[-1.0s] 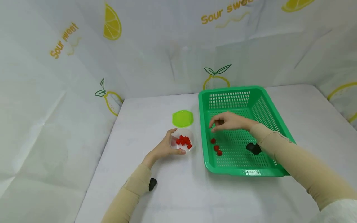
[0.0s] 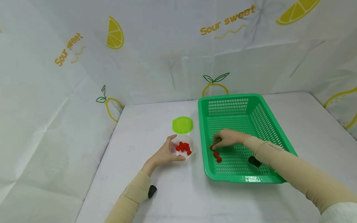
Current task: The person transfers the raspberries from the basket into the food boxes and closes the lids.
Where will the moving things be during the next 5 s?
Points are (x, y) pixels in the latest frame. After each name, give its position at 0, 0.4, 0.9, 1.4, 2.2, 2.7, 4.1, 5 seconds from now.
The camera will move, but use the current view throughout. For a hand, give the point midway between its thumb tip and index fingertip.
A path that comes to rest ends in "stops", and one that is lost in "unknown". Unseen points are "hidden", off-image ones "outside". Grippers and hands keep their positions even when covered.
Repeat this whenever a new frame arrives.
red raspberry: (213, 147) (213, 148) (213, 144) (208, 133) (185, 132) (177, 139) hidden hidden
right hand: (218, 148) (218, 149) (219, 145) (214, 134) (190, 133) (183, 140) (181, 145) (200, 133)

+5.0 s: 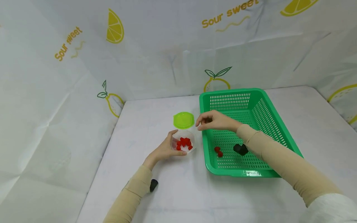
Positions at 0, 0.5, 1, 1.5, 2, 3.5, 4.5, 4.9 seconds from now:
red raspberry: (217, 149) (217, 149) (217, 149) (217, 150) (217, 148) (183, 124) hidden hidden
right hand: (202, 129) (218, 139) (222, 149) (222, 151) (222, 149) (187, 124) (183, 137) (183, 136)

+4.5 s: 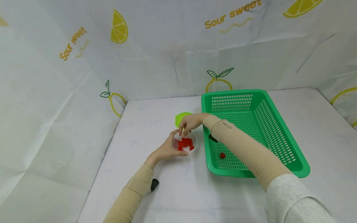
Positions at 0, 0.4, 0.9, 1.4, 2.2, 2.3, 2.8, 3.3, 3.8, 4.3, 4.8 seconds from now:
red raspberry: (223, 155) (223, 155) (223, 155) (223, 155) (223, 155) (223, 155) (222, 155) (222, 146) (214, 126) (195, 123) (182, 131)
right hand: (185, 137) (184, 136) (186, 132) (214, 133) (228, 153) (229, 155) (228, 156) (228, 147) (219, 128) (200, 123) (186, 132)

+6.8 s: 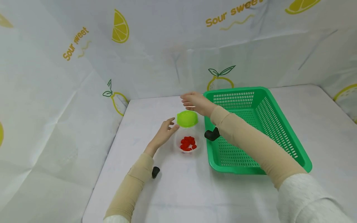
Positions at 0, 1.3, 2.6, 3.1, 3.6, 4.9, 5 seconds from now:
lime green plastic lid: (187, 119) (187, 119) (187, 119) (184, 119) (178, 118) (182, 121) (183, 124)
left hand: (181, 122) (167, 109) (166, 110) (166, 110) (162, 111) (177, 125) (178, 128)
right hand: (186, 97) (200, 97) (203, 102) (203, 102) (198, 102) (198, 123) (199, 126)

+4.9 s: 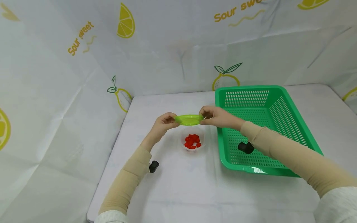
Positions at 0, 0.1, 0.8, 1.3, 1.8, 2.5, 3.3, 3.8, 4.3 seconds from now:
lime green plastic lid: (189, 120) (189, 123) (190, 127) (191, 131) (191, 132) (193, 136) stops
left hand: (183, 123) (183, 126) (186, 136) stops
right hand: (204, 122) (205, 125) (206, 135) (203, 132) (202, 130) (203, 135) stops

